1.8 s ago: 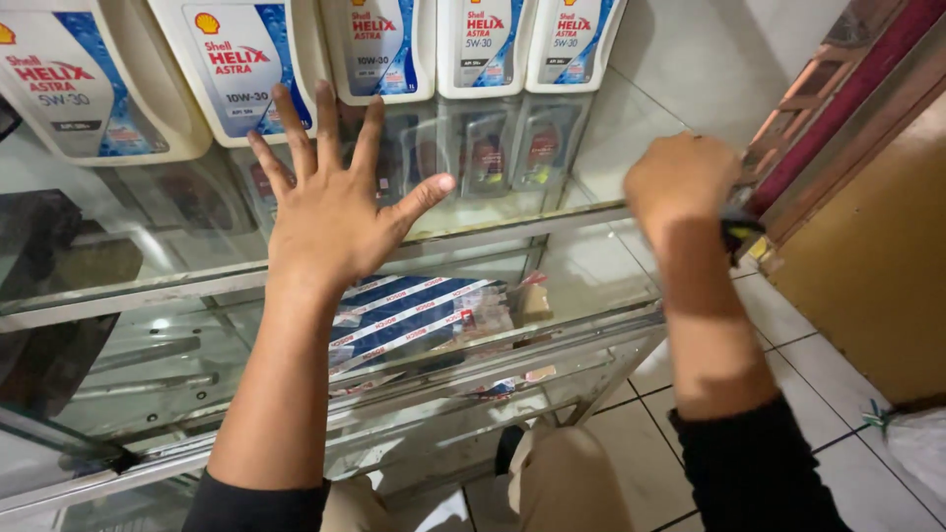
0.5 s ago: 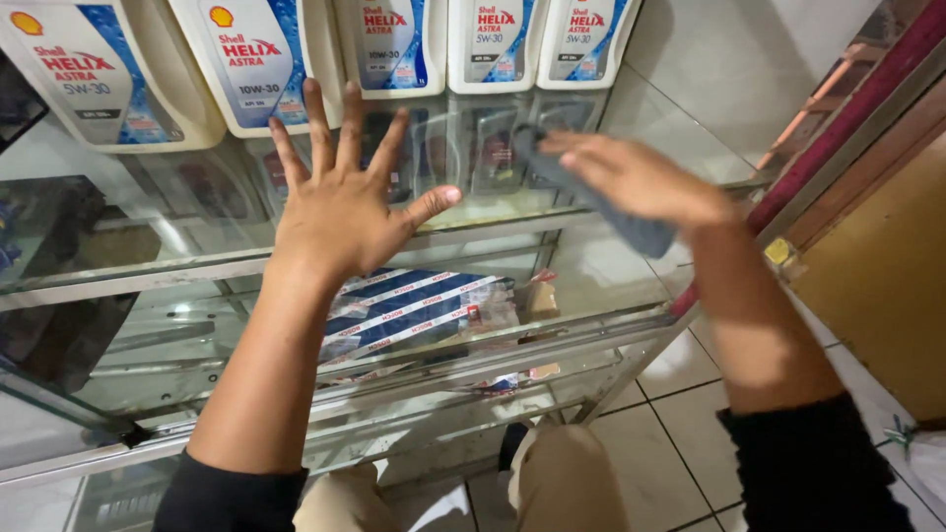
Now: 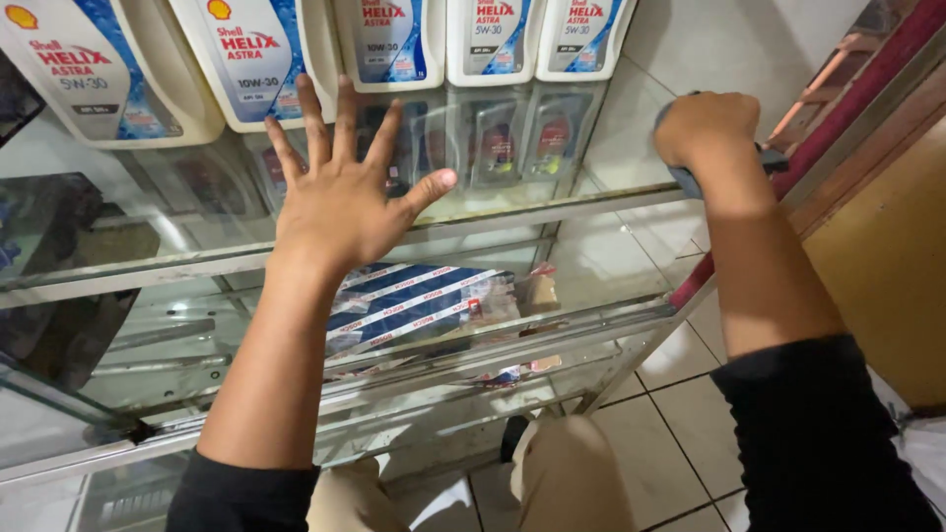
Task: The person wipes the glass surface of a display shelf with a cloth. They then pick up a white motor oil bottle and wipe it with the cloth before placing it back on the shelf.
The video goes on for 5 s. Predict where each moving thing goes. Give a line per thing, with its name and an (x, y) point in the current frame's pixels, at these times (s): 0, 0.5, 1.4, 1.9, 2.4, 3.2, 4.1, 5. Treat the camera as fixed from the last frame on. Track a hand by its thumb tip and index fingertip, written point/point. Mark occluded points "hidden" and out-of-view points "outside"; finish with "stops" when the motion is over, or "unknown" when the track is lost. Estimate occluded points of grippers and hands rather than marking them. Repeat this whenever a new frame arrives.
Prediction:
dark gray cloth: (707, 155) (655, 197) (629, 166) (493, 168) (520, 141) (390, 228) (185, 235) (429, 210)
left hand: (450, 180)/(395, 100) (453, 178)/(401, 99) (443, 170)/(384, 96) (419, 162)/(356, 89) (174, 161)/(78, 98) (151, 160)/(56, 119) outside (127, 174)/(43, 126)
right hand: (681, 130)/(683, 124) (603, 146)/(626, 161) (562, 132)/(551, 114) (422, 175)/(396, 156) (432, 126)/(433, 113) (321, 244)/(282, 227) (65, 277)/(65, 274) (341, 195)/(338, 162)

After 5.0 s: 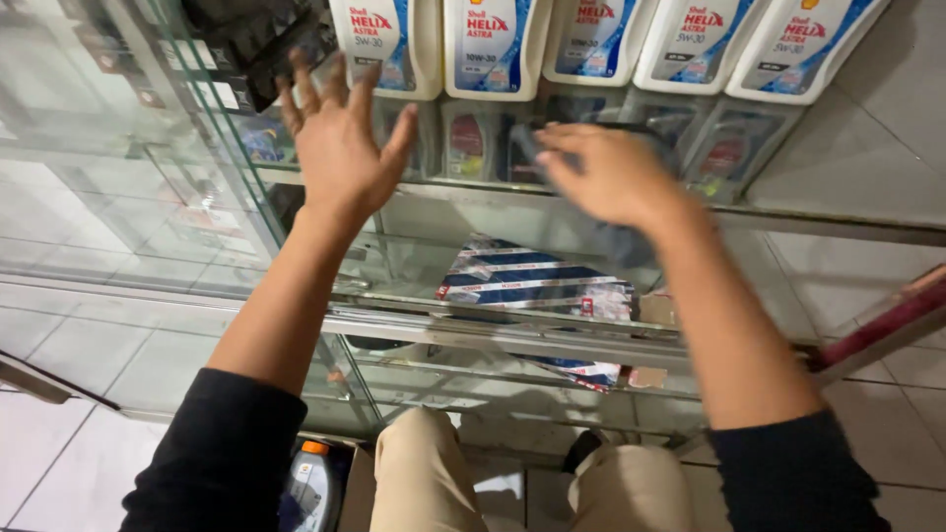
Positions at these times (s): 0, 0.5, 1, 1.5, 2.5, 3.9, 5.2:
dark gray cloth: (609, 192) (693, 212) (636, 172) (728, 174) (909, 222) (887, 242) (398, 169)
left hand: (411, 109)/(371, 66) (562, 143)/(512, 66) (563, 141)/(507, 68) (559, 139)/(507, 72) (547, 124)/(508, 59) (466, 79)/(441, 50) (349, 102)/(308, 43)
right hand: (543, 161)/(543, 136) (629, 184)/(607, 151) (563, 135)/(558, 114) (660, 145)/(664, 135) (858, 165)/(873, 168) (869, 183)/(866, 186) (338, 170)/(341, 168)

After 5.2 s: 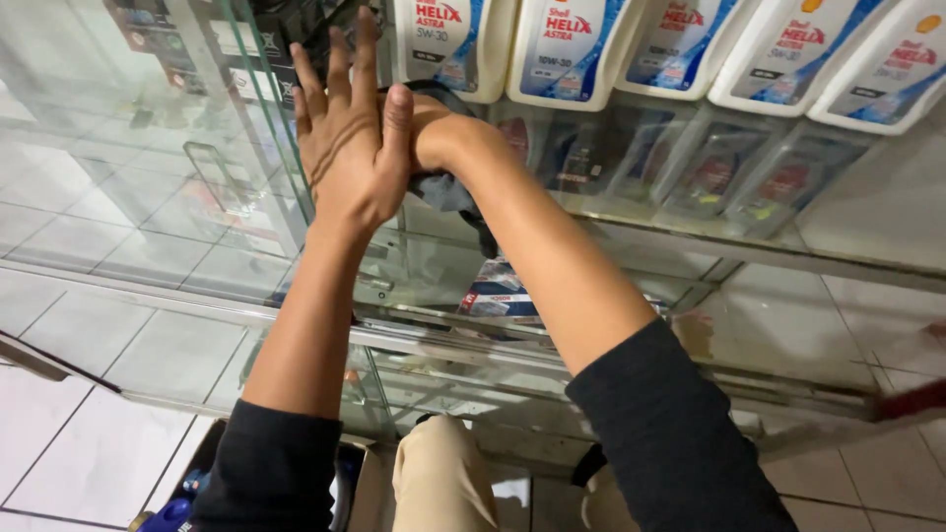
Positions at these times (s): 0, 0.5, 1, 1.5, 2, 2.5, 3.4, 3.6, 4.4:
dark gray cloth: (440, 166) (520, 212) (704, 244) (739, 193) (754, 237) (708, 201) (792, 235) (782, 205) outside
left hand: (403, 91)/(361, 18) (421, 115)/(382, 28) (613, 152)/(588, 78) (658, 171)/(625, 80) (654, 171)/(616, 84) (661, 187)/(622, 89) (705, 176)/(680, 84) (754, 176)/(758, 100) (770, 192)/(745, 119)
right hand: (377, 163)/(378, 160) (452, 208)/(418, 201) (651, 172)/(645, 147) (693, 133)/(705, 112) (682, 191)/(664, 149) (628, 156)/(623, 124) (710, 185)/(687, 164) (721, 152)/(710, 127) (931, 190)/outside

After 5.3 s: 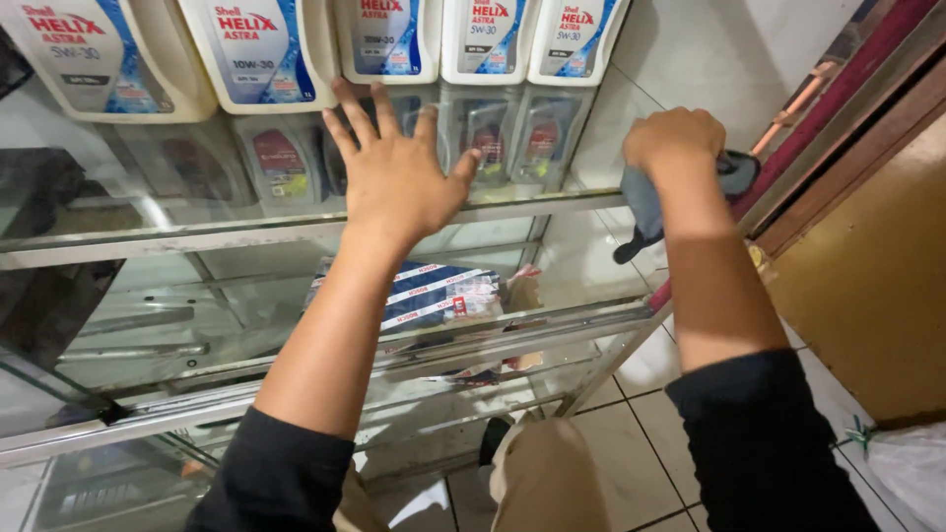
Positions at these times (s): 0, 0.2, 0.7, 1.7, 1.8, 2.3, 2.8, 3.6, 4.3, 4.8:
dark gray cloth: (668, 185) (641, 206) (561, 165) (431, 177) (407, 189) (442, 189) (327, 222) (149, 242) (515, 211) (458, 179)
left hand: (473, 157)/(423, 104) (476, 154)/(430, 103) (382, 146)/(346, 84) (288, 133)/(230, 79) (285, 133)/(225, 81) (284, 128)/(208, 73) outside (124, 252)/(54, 182) (301, 128)/(251, 72) (323, 142)/(262, 84)
right hand: (639, 123)/(650, 135) (602, 146)/(611, 158) (508, 114)/(520, 95) (339, 152)/(339, 133) (319, 189)/(322, 185) (363, 138)/(373, 125) (203, 204)/(187, 168) (53, 289)/outside (453, 153)/(446, 147) (377, 130)/(385, 132)

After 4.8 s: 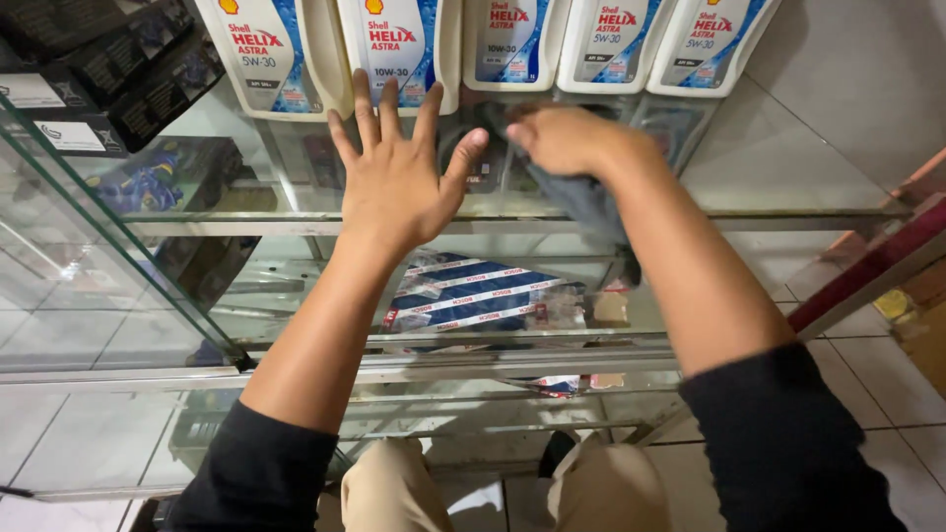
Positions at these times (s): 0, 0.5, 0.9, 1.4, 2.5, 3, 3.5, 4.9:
dark gray cloth: (579, 185) (571, 166) (733, 171) (799, 226) (802, 217) (557, 218) (604, 224) (397, 287)
left hand: (479, 139)/(430, 84) (470, 135)/(417, 88) (472, 131)/(426, 90) (479, 134)/(428, 89) (477, 120)/(416, 82) (460, 117)/(416, 73) (266, 142)/(198, 87) (326, 291)/(274, 261)
right hand: (511, 132)/(514, 135) (504, 135)/(497, 113) (679, 127)/(678, 110) (794, 163)/(791, 185) (761, 170)/(779, 168) (481, 183)/(489, 170) (541, 185)/(558, 164) (355, 298)/(354, 279)

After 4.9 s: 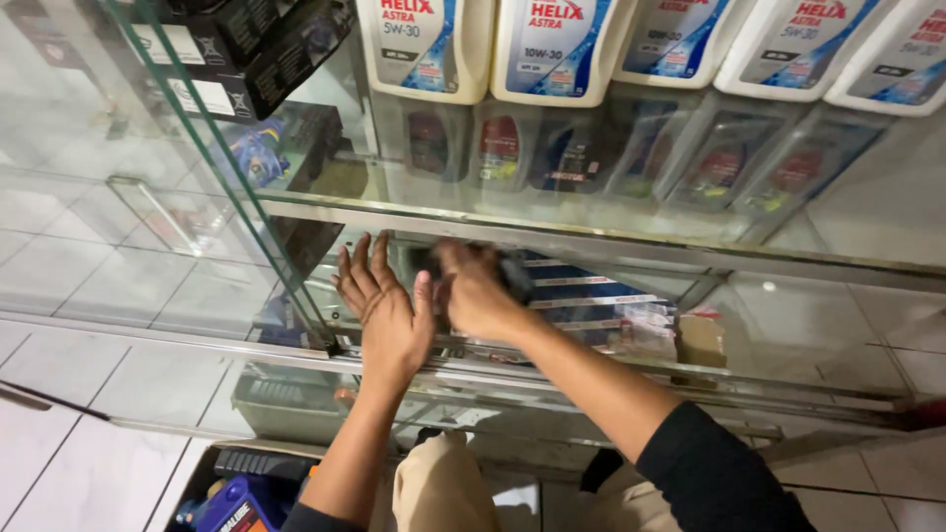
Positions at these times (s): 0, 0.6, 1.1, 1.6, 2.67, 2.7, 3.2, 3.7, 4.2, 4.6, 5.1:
dark gray cloth: (485, 275) (501, 252) (423, 225) (517, 306) (600, 227) (608, 228) (650, 323) (751, 256) (745, 273) (841, 325) (700, 332)
left hand: (426, 273)/(377, 234) (409, 274)/(358, 239) (410, 265)/(361, 234) (432, 268)/(380, 232) (485, 272)/(445, 239) (484, 272)/(445, 239) (587, 285)/(553, 234) (618, 281)/(578, 240) (613, 280)/(574, 239) (609, 278)/(571, 242) (615, 282)/(575, 245)
right hand: (441, 280)/(441, 259) (463, 246)/(468, 225) (388, 251)/(384, 237) (479, 323)/(473, 311) (568, 227)/(559, 216) (579, 226)/(570, 214) (611, 330)/(589, 307) (705, 238)/(705, 222) (681, 261)/(693, 241) (794, 296)/(826, 295) (656, 323)/(651, 298)

